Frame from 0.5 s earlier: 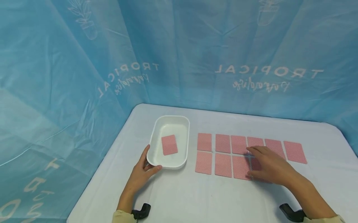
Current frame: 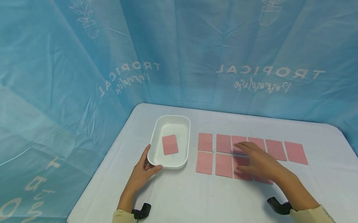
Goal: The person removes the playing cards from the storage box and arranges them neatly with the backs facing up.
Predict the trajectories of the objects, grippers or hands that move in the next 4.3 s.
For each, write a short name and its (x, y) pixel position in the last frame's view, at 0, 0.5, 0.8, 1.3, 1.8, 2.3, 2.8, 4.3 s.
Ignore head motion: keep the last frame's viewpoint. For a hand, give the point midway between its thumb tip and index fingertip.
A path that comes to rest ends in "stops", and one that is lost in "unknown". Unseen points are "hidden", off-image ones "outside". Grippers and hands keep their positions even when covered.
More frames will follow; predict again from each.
right hand: (236, 157) (227, 155) (222, 152) (213, 147) (199, 142) (191, 141) (178, 143) (167, 146)

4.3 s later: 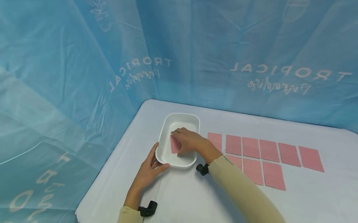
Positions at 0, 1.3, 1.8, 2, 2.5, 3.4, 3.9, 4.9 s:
red-backed playing card: (177, 144) (179, 144) (179, 143) (179, 143) (180, 143) (189, 147) (198, 147) (214, 150)
right hand: (175, 144) (176, 144) (176, 144) (177, 144) (177, 142) (186, 146) (194, 146) (210, 149)

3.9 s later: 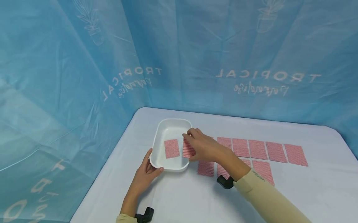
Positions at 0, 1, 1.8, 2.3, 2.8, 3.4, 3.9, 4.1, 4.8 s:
red-backed playing card: (190, 147) (205, 150) (214, 153) (221, 156) (227, 157) (237, 158) (243, 159) (246, 160) (258, 164)
right hand: (186, 148) (201, 150) (211, 154) (218, 156) (224, 157) (234, 157) (240, 159) (244, 160) (254, 164)

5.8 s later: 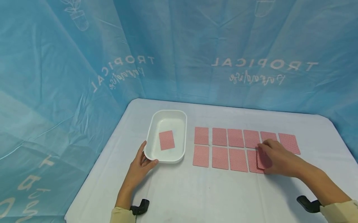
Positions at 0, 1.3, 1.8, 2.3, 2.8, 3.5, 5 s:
red-backed playing card: (265, 159) (276, 164) stops
right hand: (262, 160) (271, 165) (271, 164) (267, 157) (255, 152) (238, 145) (205, 139)

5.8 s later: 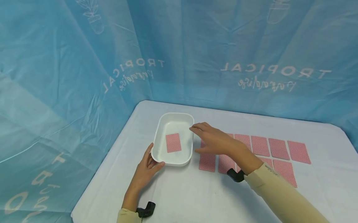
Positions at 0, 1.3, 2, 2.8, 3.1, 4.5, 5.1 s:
right hand: (193, 139) (174, 144) (172, 144) (169, 145) stops

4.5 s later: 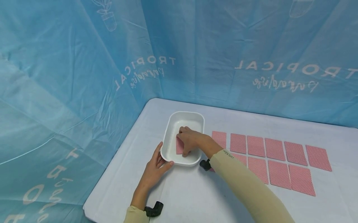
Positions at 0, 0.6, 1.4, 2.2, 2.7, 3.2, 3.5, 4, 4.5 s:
red-backed playing card: (182, 144) (182, 145) (182, 145) (181, 143) (186, 137) (190, 134) (195, 132) (211, 129) (227, 136)
right hand: (180, 148) (180, 146) (180, 148) (181, 143) (186, 138) (191, 134) (195, 133) (209, 130) (226, 137)

